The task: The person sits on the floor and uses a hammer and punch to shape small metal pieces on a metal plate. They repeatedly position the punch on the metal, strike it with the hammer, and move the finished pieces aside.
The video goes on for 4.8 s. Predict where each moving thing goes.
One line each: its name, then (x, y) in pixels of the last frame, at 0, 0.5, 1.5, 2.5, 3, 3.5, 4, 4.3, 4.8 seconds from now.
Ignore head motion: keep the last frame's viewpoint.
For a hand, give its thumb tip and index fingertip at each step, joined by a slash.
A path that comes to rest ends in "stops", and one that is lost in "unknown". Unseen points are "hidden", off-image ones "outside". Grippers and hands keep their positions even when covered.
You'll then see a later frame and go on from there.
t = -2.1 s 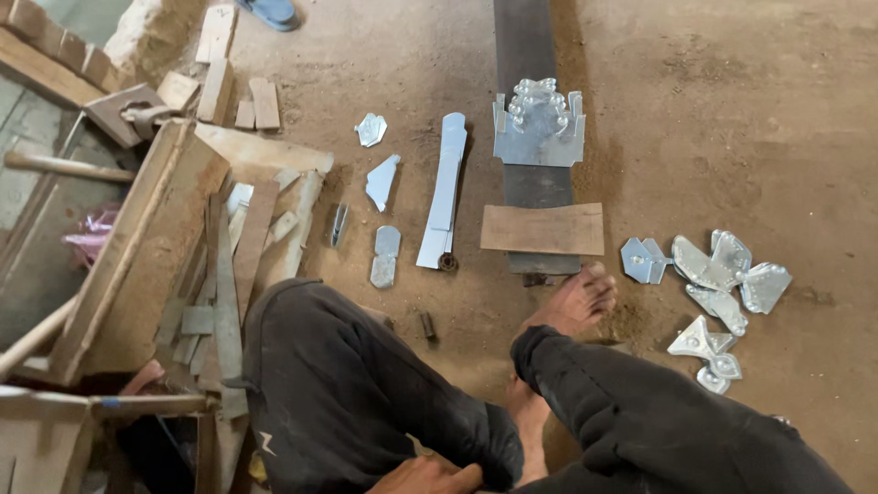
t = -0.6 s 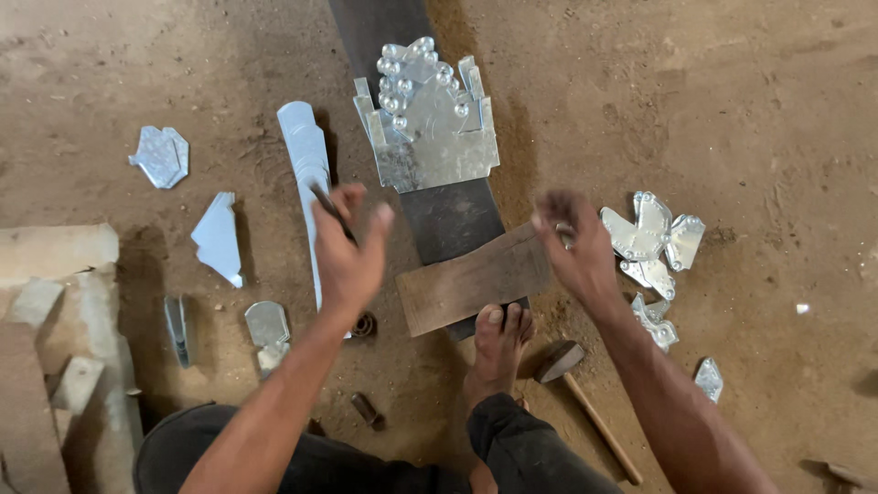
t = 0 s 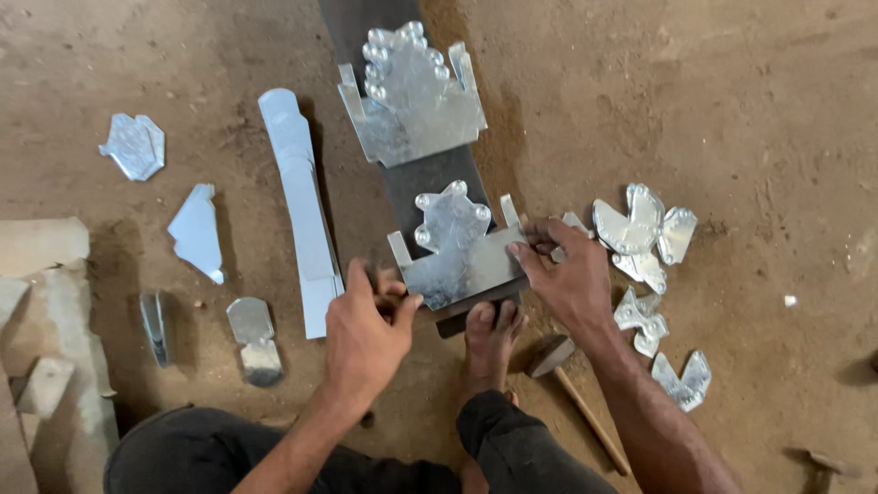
wooden-handled hammer: (569, 386) (569, 386) (539, 389) (540, 336) (470, 294) (435, 284) (439, 248) (473, 259) (452, 276)
thin steel punch: (386, 299) (412, 291) (359, 227) (397, 227) (423, 236) (428, 238) (431, 238) (436, 239) (440, 242)
crown-shaped sheet metal piece with two prongs: (457, 255) (457, 268) stops
left hand: (416, 295)/(382, 284) (437, 320)/(417, 264) (370, 254)/(370, 227) (412, 245)/(418, 224) (423, 246)/(430, 234) (426, 241)/(430, 234) (427, 246)/(434, 234) (430, 244)/(436, 232) (433, 247)/(442, 239)
right hand: (525, 246)/(539, 228) (508, 246)/(506, 218) (480, 326)/(485, 320) (540, 366)/(554, 371) (530, 307)/(546, 300) (504, 289)/(541, 297) (507, 271)/(543, 283) (520, 259)/(549, 265) (514, 285)/(542, 287)

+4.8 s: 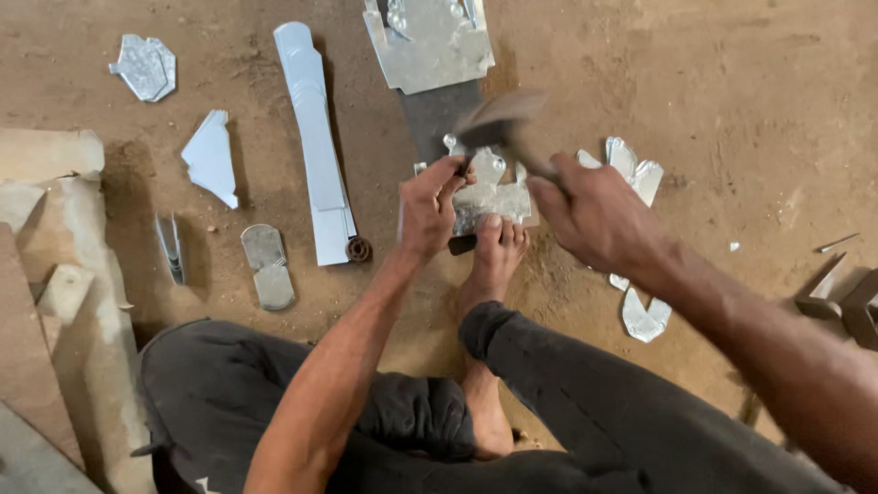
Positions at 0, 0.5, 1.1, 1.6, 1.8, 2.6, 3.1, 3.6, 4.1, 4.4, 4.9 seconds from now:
wooden-handled hammer: (517, 143) (511, 150) (534, 162) (519, 170) (523, 178) (577, 176) (585, 275) (551, 307) (551, 307) (546, 311) (585, 177)
thin steel punch: (462, 166) (465, 171) (465, 182) (470, 187) (468, 192) (468, 205) (394, 137) (434, 193) (388, 158) (452, 143) (464, 153)
left hand: (456, 171)/(464, 163) (456, 181)/(467, 176) (456, 183)/(468, 177) (458, 195)/(468, 192) (451, 198)/(464, 190) (448, 204)/(465, 199) (417, 157)/(423, 152) (449, 231)/(438, 175) (424, 174)/(405, 149) (458, 158)/(467, 147) (459, 164)/(466, 152)
right hand: (543, 185)/(563, 192) (536, 192)/(567, 208) (547, 193)/(571, 199) (540, 214)/(569, 226) (546, 218)/(569, 233) (566, 210)/(573, 209) (578, 295)/(588, 293) (508, 179)/(505, 159) (553, 222)/(559, 208) (548, 335)/(564, 322) (611, 247)/(608, 260)

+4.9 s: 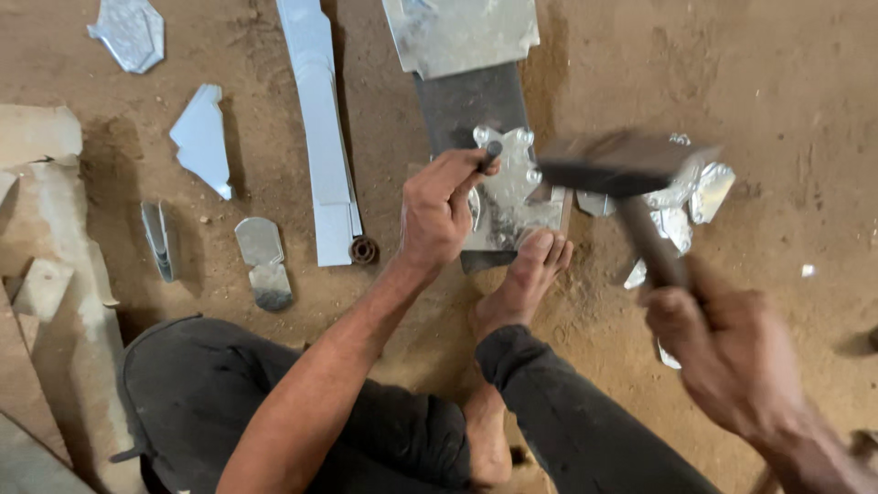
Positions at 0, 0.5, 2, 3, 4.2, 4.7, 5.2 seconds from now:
wooden-handled hammer: (637, 203) (637, 186) (602, 200) (578, 334) (609, 309) (700, 246) (848, 291)
thin steel punch: (487, 159) (495, 164) (505, 196) (444, 204) (528, 182) (540, 182) (539, 181)
left hand: (479, 171)/(490, 158) (480, 173)/(493, 159) (469, 205)/(507, 189) (461, 251)/(447, 189) (504, 183)/(540, 176) (501, 183)/(542, 165) (500, 182)/(544, 169)
right hand: (656, 291)/(651, 301) (647, 261)/(634, 275) (642, 294)/(645, 317) (545, 190)/(547, 161) (612, 337)/(608, 342) (668, 275)/(641, 307) (781, 312)/(722, 322)

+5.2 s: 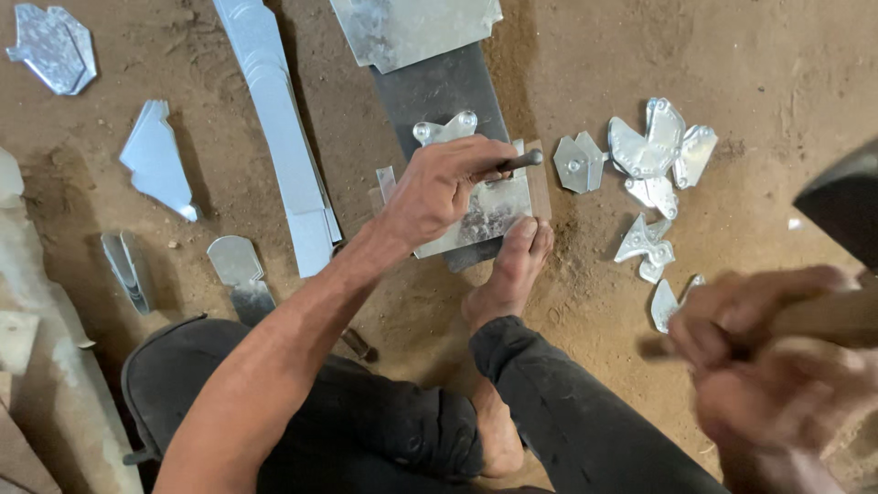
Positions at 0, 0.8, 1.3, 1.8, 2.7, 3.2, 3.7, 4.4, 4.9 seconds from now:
wooden-handled hammer: (830, 268) (604, 199) (642, 193) (727, 239) (731, 252) (749, 277) (638, 267) (657, 199) (734, 247)
thin steel punch: (513, 163) (505, 176) (512, 185) (512, 193) (510, 207) (515, 217) (467, 85) (493, 167) (501, 185)
left hand: (473, 169)/(516, 151) (468, 181)/(513, 162) (468, 189)/(519, 170) (465, 198)/(515, 187) (468, 209)/(513, 201) (473, 214)/(516, 205) (469, 128)/(490, 116) (463, 173)/(503, 168) (463, 187)/(507, 180)
right hand: (764, 284)/(706, 297) (645, 255)/(627, 275) (645, 252)/(634, 291) (652, 278)/(627, 259) (640, 296)/(621, 285) (649, 297)/(628, 325) (615, 301)/(609, 348) (632, 271)/(620, 304) (668, 280)/(626, 304)

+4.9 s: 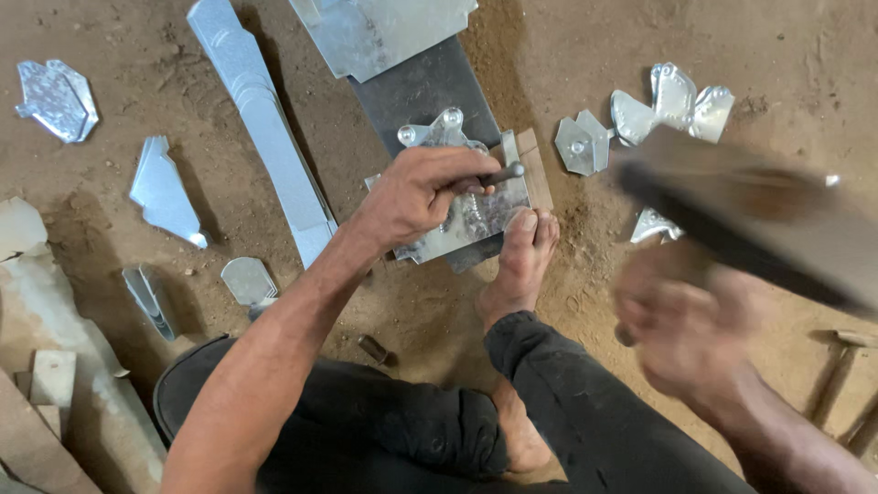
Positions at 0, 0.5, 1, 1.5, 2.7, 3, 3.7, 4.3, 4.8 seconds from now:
wooden-handled hammer: (734, 226) (643, 200) (721, 261) (628, 278) (575, 303) (575, 303) (582, 303) (685, 241) (771, 235)
thin steel punch: (497, 176) (499, 190) (502, 195) (427, 62) (302, 159) (314, 180) (486, 169) (507, 189) (509, 185)
crown-shaped sheet metal piece with two prongs: (454, 196) (454, 196) (454, 196) (454, 196) (442, 181) (442, 176) (450, 178) stops
left hand: (458, 182)/(501, 170) (461, 196)/(506, 186) (464, 200)/(507, 189) (456, 114)/(466, 100) (387, 176)/(344, 175) (390, 181)/(349, 186) (490, 191)/(506, 179) (473, 199)/(507, 180) (470, 200)/(511, 174)
right hand: (675, 263)/(635, 291) (638, 273)/(630, 317) (704, 324)/(667, 351) (607, 305)/(613, 322) (490, 163)/(499, 122) (484, 140)/(479, 102) (581, 308)/(591, 299) (625, 258)/(629, 257) (638, 253)/(636, 261)

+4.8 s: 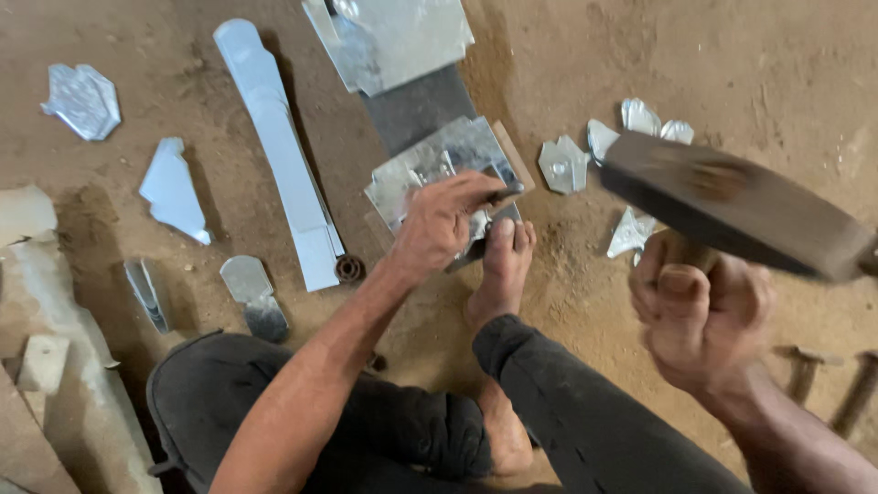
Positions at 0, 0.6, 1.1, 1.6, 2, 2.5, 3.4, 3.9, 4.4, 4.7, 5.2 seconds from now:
wooden-handled hammer: (716, 220) (592, 201) (631, 209) (692, 240) (778, 248) (581, 220) (555, 265) (551, 238) (535, 248) (545, 246) (575, 239)
thin steel punch: (499, 193) (498, 199) (503, 206) (501, 208) (493, 196) (494, 214) (435, 205) (442, 209) stops
left hand: (463, 207)/(501, 183) (469, 207)/(499, 189) (462, 213)/(501, 195) (473, 218)/(502, 197) (463, 206)/(496, 191) (463, 212)/(499, 201) (442, 213)/(452, 207) stops
right hand: (613, 254)/(612, 263) (622, 255)/(615, 261) (628, 244)/(629, 267) (602, 270)/(601, 267) (716, 284)/(683, 301) (485, 254)/(488, 230) (568, 301)/(575, 330) (557, 250)/(562, 268) (532, 251)/(555, 254) (538, 254)/(551, 252) (554, 251)/(561, 247)

